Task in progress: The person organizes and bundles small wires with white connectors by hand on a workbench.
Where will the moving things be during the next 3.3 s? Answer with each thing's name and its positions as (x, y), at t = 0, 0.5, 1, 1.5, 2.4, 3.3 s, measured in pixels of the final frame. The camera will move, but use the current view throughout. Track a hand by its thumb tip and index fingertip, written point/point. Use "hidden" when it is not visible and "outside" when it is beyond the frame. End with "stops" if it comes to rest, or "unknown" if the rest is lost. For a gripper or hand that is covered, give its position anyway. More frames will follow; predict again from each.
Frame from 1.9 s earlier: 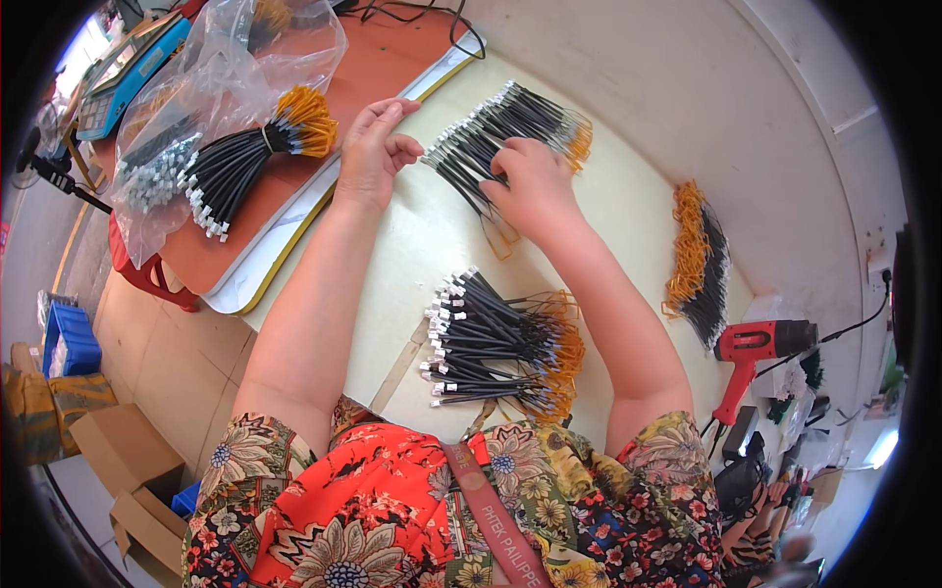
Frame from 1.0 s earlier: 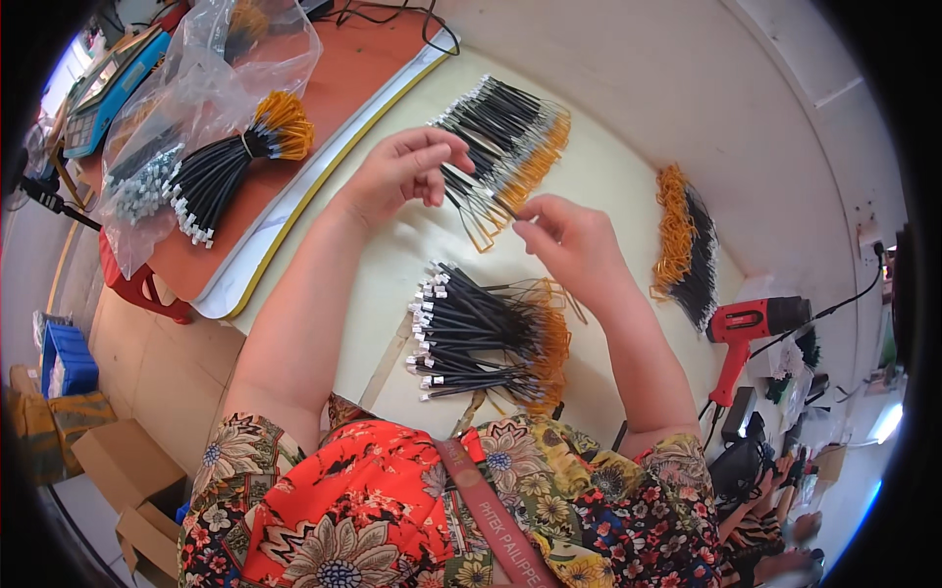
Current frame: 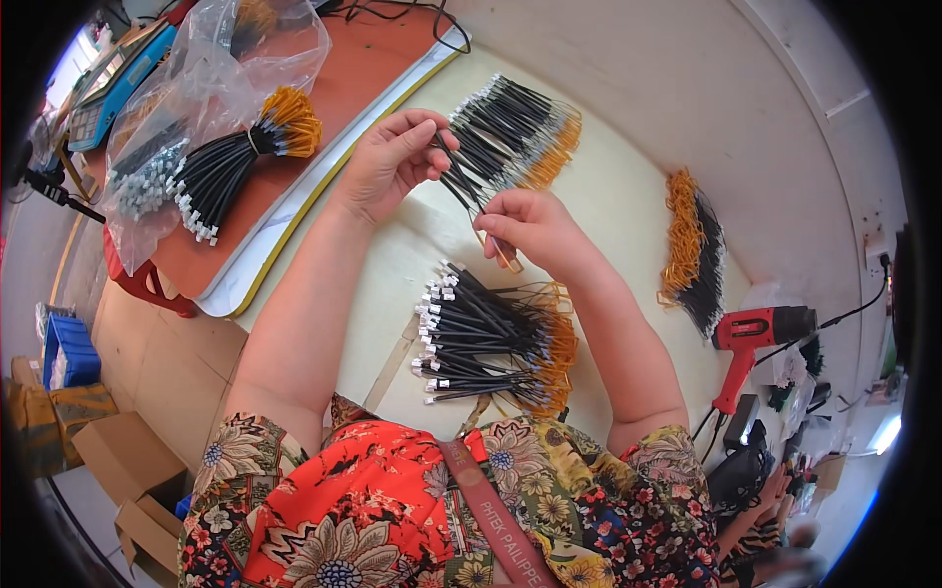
black-sleeved wire with white connector: (475, 203) (478, 195) (482, 191) (483, 188) (481, 185) hidden
left hand: (428, 121)/(445, 122) (430, 119)/(437, 128) (424, 116)/(429, 126) (422, 116)/(428, 123) (421, 112)/(425, 119) (380, 103)/(391, 102)
right hand: (482, 221)/(482, 230) (471, 185)/(467, 195) (473, 193)/(486, 193) (475, 192)/(488, 192) (483, 187)/(500, 179) (506, 266)/(512, 262)

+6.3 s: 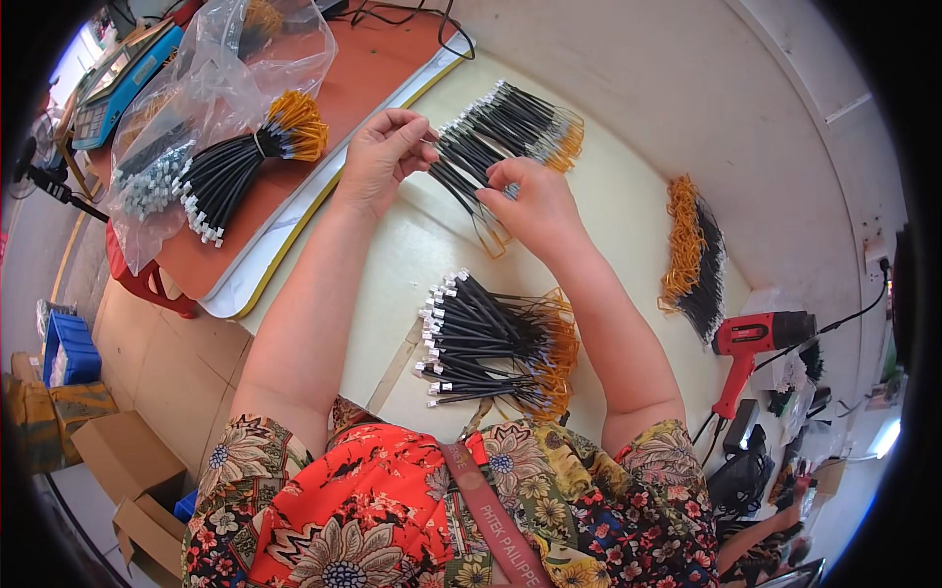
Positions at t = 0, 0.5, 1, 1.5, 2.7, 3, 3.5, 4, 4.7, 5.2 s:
black-sleeved wire with white connector: (483, 190) (486, 188) (508, 154) hidden hidden hidden hidden hidden hidden hidden
black-sleeved wire with white connector: hidden hidden hidden hidden (505, 215) (477, 208) (481, 207) (484, 201) stops
left hand: (420, 119)/(422, 121) (422, 118)/(429, 119) (402, 113)/(410, 115) (402, 115)/(410, 117) (455, 154)/(463, 146) (432, 133)/(439, 121) (441, 139)/(449, 124) (436, 132)/(441, 128) (436, 133)/(441, 129) (432, 128)/(433, 127)

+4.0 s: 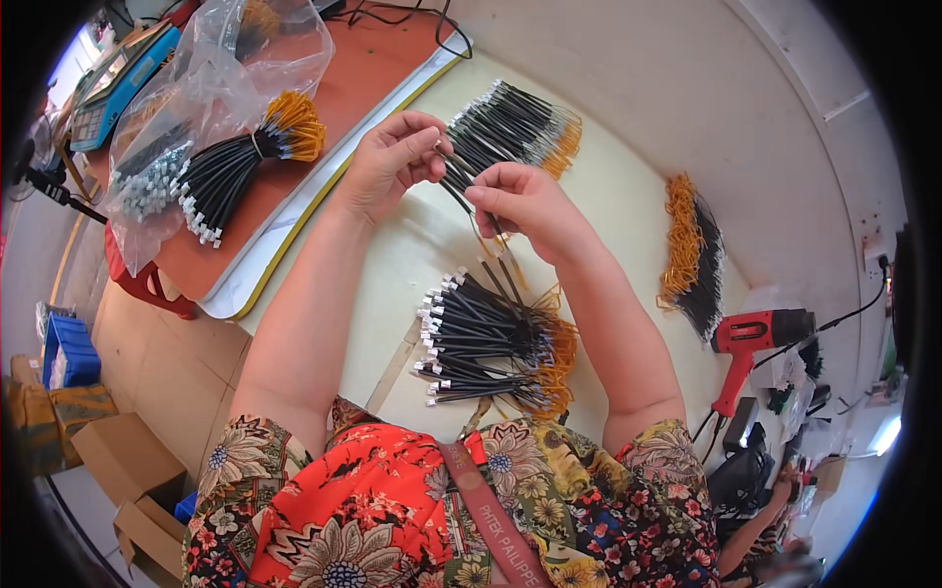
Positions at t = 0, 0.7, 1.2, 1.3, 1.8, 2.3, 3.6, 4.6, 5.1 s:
black-sleeved wire with white connector: hidden hidden hidden hidden hidden hidden (506, 305) (528, 268) (526, 248)
left hand: (434, 132)/(439, 128) (435, 133)/(439, 128) (430, 128)/(432, 126) (430, 127)/(429, 129) (431, 126)/(429, 131) (427, 122)/(432, 127) (405, 117)/(411, 119) (484, 198)/(486, 197) (478, 187)/(483, 181)
right hand: (472, 189)/(475, 195) (470, 186)/(474, 191) (470, 187)/(484, 189) (470, 187)/(486, 188) (471, 186)/(485, 185) (478, 185)/(490, 186) (495, 294)/(505, 294) (527, 276)/(515, 279) (532, 252)/(523, 264)

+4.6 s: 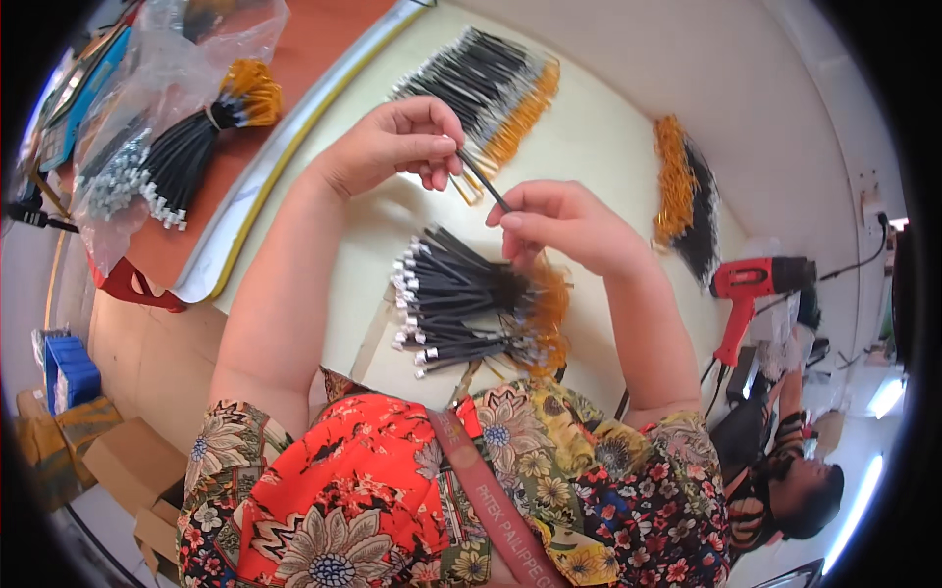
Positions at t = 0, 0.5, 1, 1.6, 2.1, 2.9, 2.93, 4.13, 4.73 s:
black-sleeved wire with white connector: (506, 210) (503, 188) (446, 139) (444, 138) (445, 136) (453, 122) (451, 123) hidden hidden
left hand: (451, 139)/(454, 139) (444, 128)/(449, 122) (384, 67)/(386, 64) (386, 69)/(391, 71) (384, 69)/(390, 72) (351, 71)/(363, 78) (351, 72)/(363, 78) (362, 69)/(371, 73) (445, 134)/(457, 130)
right hand: (505, 218)/(493, 223) (508, 192)/(500, 206) (445, 150)/(455, 151) (445, 126)/(441, 142) (440, 124)/(442, 137) (459, 121)/(465, 119) (455, 121)/(462, 118) (471, 260)/(485, 257) (490, 180)/(492, 170)

